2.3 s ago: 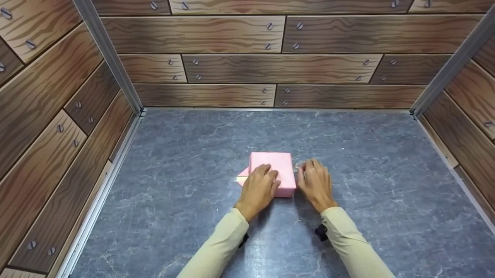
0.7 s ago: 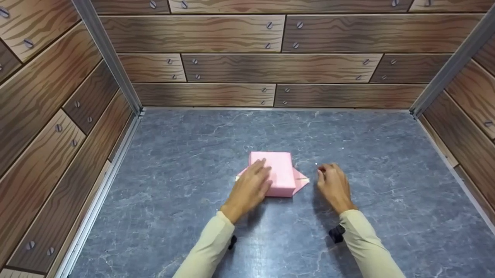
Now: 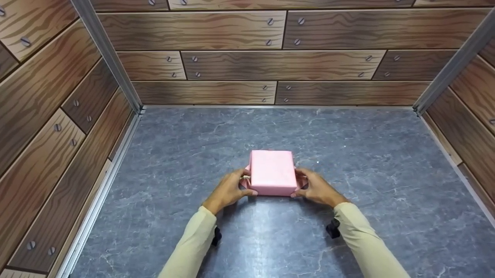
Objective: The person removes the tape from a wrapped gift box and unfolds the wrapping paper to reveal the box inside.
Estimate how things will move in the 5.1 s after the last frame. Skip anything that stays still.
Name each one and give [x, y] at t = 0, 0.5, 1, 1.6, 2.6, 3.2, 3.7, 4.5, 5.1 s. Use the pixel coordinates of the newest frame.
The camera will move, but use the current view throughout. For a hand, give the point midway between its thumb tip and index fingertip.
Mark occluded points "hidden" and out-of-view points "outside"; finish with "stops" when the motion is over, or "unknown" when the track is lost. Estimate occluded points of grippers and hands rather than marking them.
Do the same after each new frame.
right hand: [297, 185] [298, 183] [297, 180] [301, 182] [308, 189] [301, 186] [301, 186] [303, 188] [307, 188]

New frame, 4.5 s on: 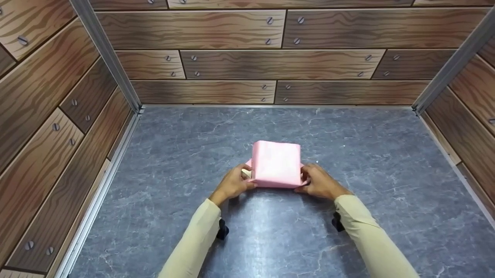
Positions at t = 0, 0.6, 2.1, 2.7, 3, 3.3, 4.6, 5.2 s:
pink wrapping paper with cream underside: [276, 165] [277, 168] [279, 200] [279, 200] [279, 200] [279, 199] stops
left hand: [261, 180] [258, 182] [260, 213] [265, 204] [269, 180] [270, 175] [265, 165] [262, 154]
right hand: [302, 187] [306, 188] [314, 202] [311, 199] [304, 182] [299, 178] [302, 163] [303, 162]

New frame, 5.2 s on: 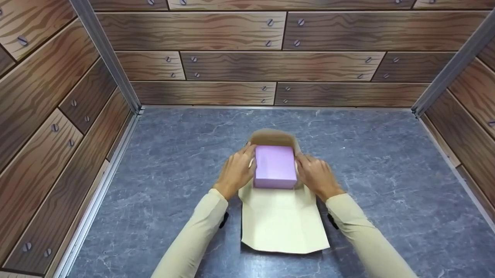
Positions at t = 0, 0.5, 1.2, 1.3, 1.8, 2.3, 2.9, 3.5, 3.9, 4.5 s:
left hand: [262, 155] [263, 152] [261, 151] [260, 153] [259, 162] [258, 160] [256, 159] [255, 158] [258, 162] [260, 198]
right hand: [303, 164] [302, 165] [300, 165] [300, 165] [299, 162] [299, 161] [299, 158] [300, 161] [301, 166] [306, 193]

